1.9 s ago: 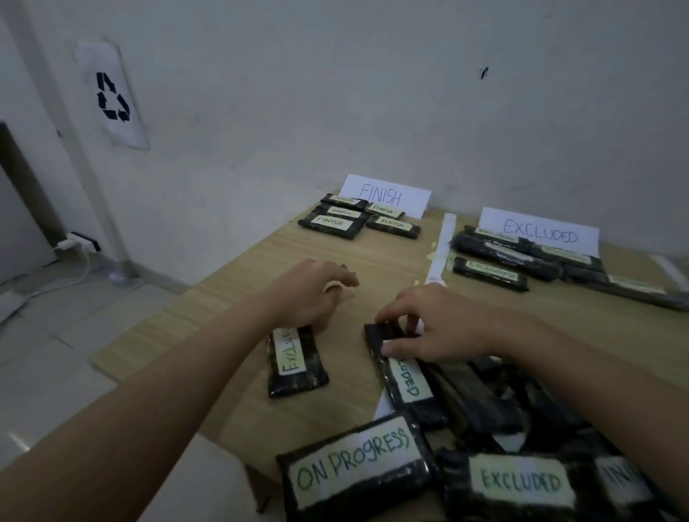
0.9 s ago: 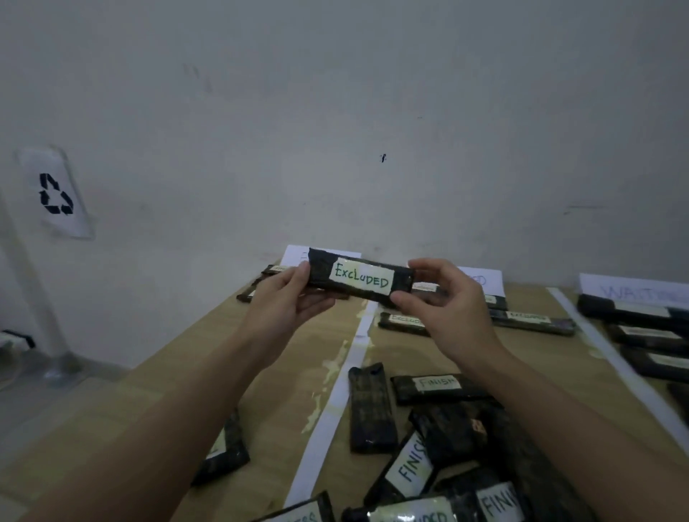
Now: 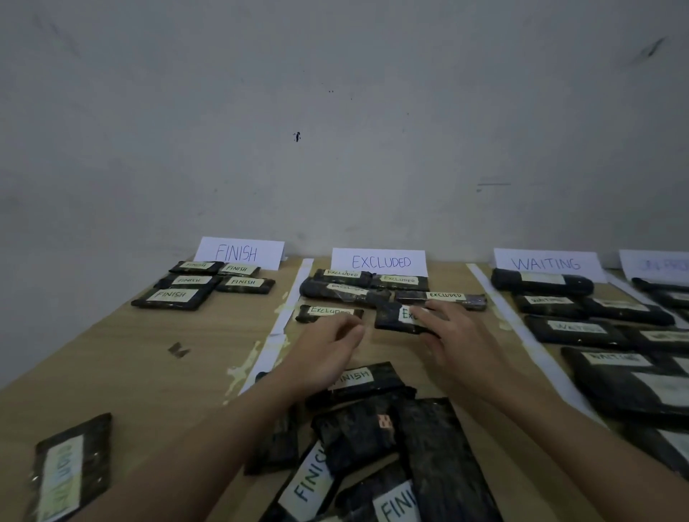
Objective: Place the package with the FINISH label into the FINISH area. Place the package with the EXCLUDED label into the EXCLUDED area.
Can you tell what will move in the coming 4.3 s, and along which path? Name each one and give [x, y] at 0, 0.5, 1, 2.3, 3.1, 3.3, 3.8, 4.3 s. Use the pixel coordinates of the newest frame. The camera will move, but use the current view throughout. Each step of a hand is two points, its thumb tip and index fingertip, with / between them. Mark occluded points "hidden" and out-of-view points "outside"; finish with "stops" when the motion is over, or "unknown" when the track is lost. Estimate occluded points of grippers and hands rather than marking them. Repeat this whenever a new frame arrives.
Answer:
black package labeled FINISH: [355, 381] [355, 381] [360, 365] [224, 310] [234, 300] stops
black package labeled EXCLUDED: [69, 471] [69, 471] [69, 471] [69, 471] [69, 471] [37, 493] [153, 383] [312, 308]
left hand: [360, 319]/[367, 320] [350, 347]/[356, 333] [353, 347]/[362, 337] [159, 333]/[166, 315] [117, 373]/[136, 357] [85, 395]/[107, 378] [138, 369]/[170, 368] [307, 286]/[337, 291]
right hand: [424, 339]/[413, 310] [405, 327]/[394, 304] [382, 346]/[373, 331] [224, 316]/[222, 299] [128, 391]/[129, 384] [32, 519]/[48, 484] [194, 350]/[178, 345] [336, 297]/[318, 293]

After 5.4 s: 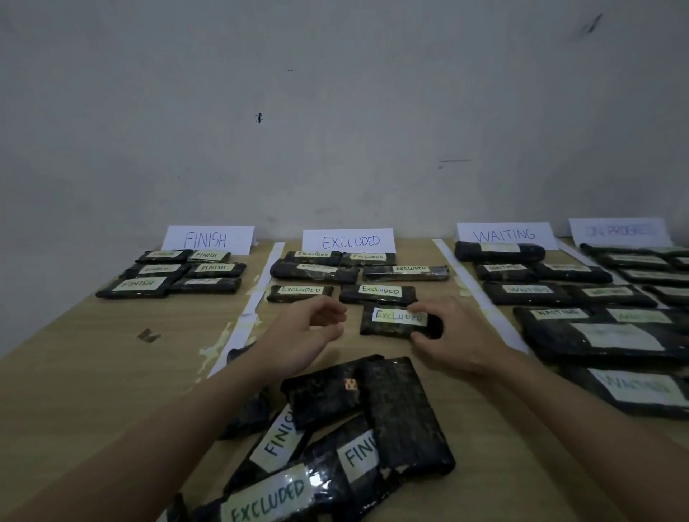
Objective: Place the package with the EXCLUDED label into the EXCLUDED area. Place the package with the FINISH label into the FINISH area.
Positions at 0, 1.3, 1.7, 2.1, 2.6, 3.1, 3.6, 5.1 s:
black package labeled FINISH: [325, 392] [316, 356] [345, 273] [355, 265] [284, 287] [138, 308] [103, 310] [109, 311]
black package labeled EXCLUDED: [248, 404] [248, 404] [248, 404] [248, 404] [248, 404] [248, 404] hidden [243, 321]
left hand: [342, 322]/[350, 307] [285, 319]/[308, 321] [296, 290]/[308, 280] [310, 288]/[318, 279] [258, 281]/[266, 276] [109, 356]/[125, 344] [95, 379]/[119, 350] [187, 310]/[219, 316]
right hand: [411, 331]/[405, 303] [308, 362]/[287, 350] [372, 269]/[368, 261] [383, 259]/[385, 248] [265, 306]/[279, 261] [133, 321]/[136, 285] [92, 321]/[103, 303] [261, 305]/[247, 300]

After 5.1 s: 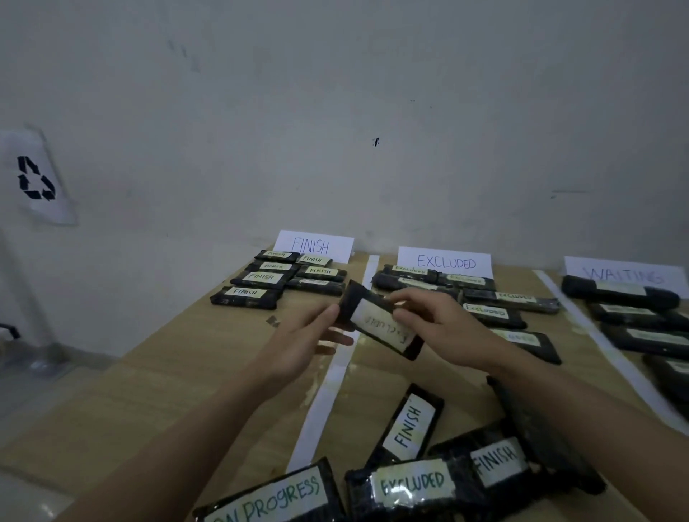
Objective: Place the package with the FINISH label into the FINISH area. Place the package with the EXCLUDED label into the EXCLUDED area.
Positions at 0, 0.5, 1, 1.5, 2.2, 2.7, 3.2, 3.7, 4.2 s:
black package labeled EXCLUDED: [380, 321] [405, 317] [421, 314] [413, 341] [399, 322] [414, 324] stops
black package labeled FINISH: [407, 427] [407, 427] [407, 427] [407, 427] [407, 427] [404, 411] [401, 317] [313, 299] [312, 302]
left hand: [335, 303]/[357, 312] [382, 271]/[395, 277] [405, 311]/[411, 305] [403, 327]/[411, 326] [367, 345]/[372, 334] [387, 352]/[392, 343] [334, 324]/[340, 322] [298, 349]/[299, 332] [297, 353]/[300, 332]
right hand: [393, 309]/[380, 303] [419, 329]/[409, 312] [445, 327]/[454, 301] [419, 354]/[411, 311] [399, 335]/[390, 317] [428, 408]/[391, 375] [410, 341]/[408, 296] [319, 311]/[322, 289] [308, 341]/[307, 332]

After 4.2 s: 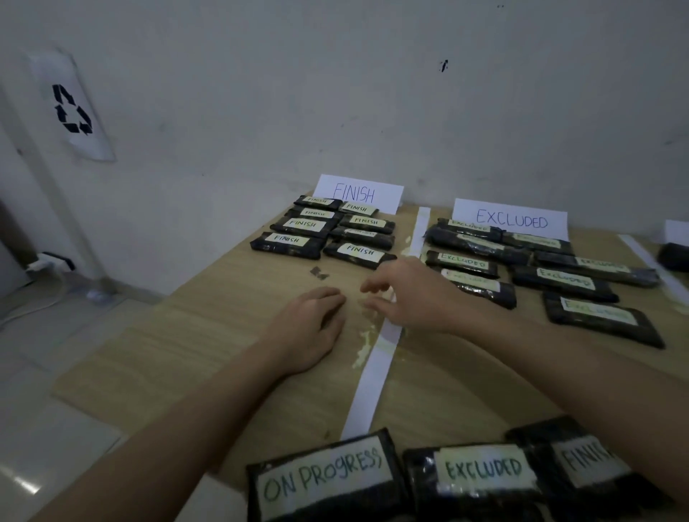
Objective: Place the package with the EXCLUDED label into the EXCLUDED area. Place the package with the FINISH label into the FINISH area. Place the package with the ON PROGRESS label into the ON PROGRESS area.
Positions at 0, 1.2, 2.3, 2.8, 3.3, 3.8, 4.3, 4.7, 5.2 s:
black package labeled ON PROGRESS: [327, 477] [515, 333] outside outside outside hidden hidden hidden hidden
black package labeled EXCLUDED: [482, 475] [482, 475] [482, 475] [482, 475] [482, 475] [482, 475] [482, 475] [594, 394] [569, 329]
left hand: [347, 308]/[349, 286] [428, 283]/[447, 296] outside outside outside outside [594, 374]/[627, 371] [549, 340]/[558, 335] [527, 323]/[528, 315]
right hand: [361, 296]/[359, 286] [494, 349]/[497, 281] outside outside outside outside outside/[656, 436] [645, 472]/[619, 390] [596, 359]/[595, 300]

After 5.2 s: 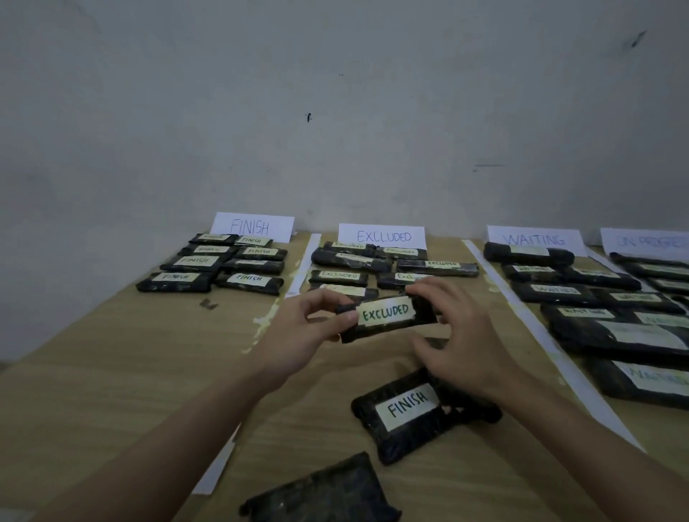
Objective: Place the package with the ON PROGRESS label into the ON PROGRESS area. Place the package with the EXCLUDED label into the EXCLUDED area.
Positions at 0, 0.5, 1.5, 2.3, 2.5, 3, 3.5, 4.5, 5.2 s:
black package labeled EXCLUDED: [385, 313] [346, 315] [338, 315] stops
wide black package labeled FINISH: [408, 411] [408, 411] [400, 417] [339, 325] [303, 322] [217, 306] stops
wide black package labeled EXCLUDED: [321, 496] [321, 496] [321, 496] [321, 496] [321, 496] [321, 496] [321, 496] [366, 401] [331, 321]
left hand: [355, 314]/[356, 307] [293, 309]/[299, 297] [329, 341]/[332, 327] [304, 313]/[325, 313] [267, 305]/[289, 311] [187, 366]/[193, 340] [195, 362]/[208, 342] [324, 362]/[344, 350] [300, 306]/[313, 293]
right hand: [409, 332]/[401, 289] [355, 325]/[346, 297] [401, 447]/[346, 382] [354, 364]/[358, 284] [316, 357]/[323, 285] [212, 320]/[235, 285] [234, 344]/[238, 329] [384, 354]/[372, 348] [345, 355]/[346, 306]

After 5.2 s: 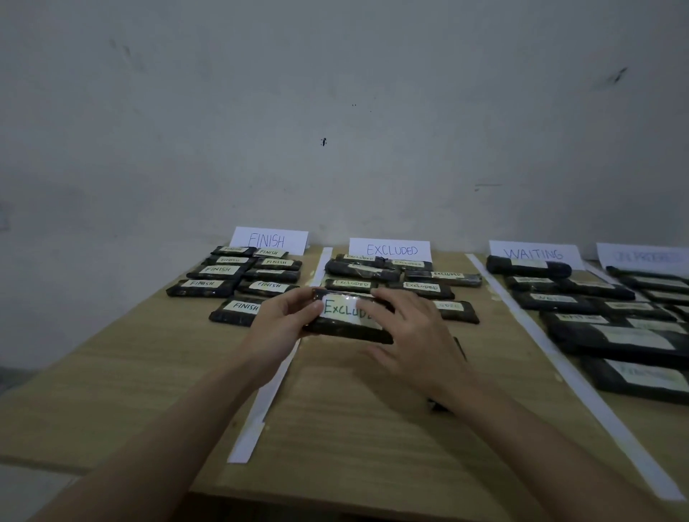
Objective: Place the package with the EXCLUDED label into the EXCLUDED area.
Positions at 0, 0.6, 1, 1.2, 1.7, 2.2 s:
wide black package labeled EXCLUDED: [350, 315] [343, 335] stops
wide black package labeled FINISH: [447, 377] [447, 377] [444, 373] [439, 356] [478, 312] [437, 319]
left hand: [322, 304]/[332, 294] [324, 326]/[327, 300] [389, 341]/[397, 318] [414, 340]/[427, 324] [435, 305]/[439, 300] [399, 311]/[408, 306]
right hand: [361, 348]/[362, 305] [351, 351]/[349, 318] [412, 420]/[416, 343] [436, 379]/[425, 348] [528, 312]/[507, 307] [439, 342]/[445, 299]

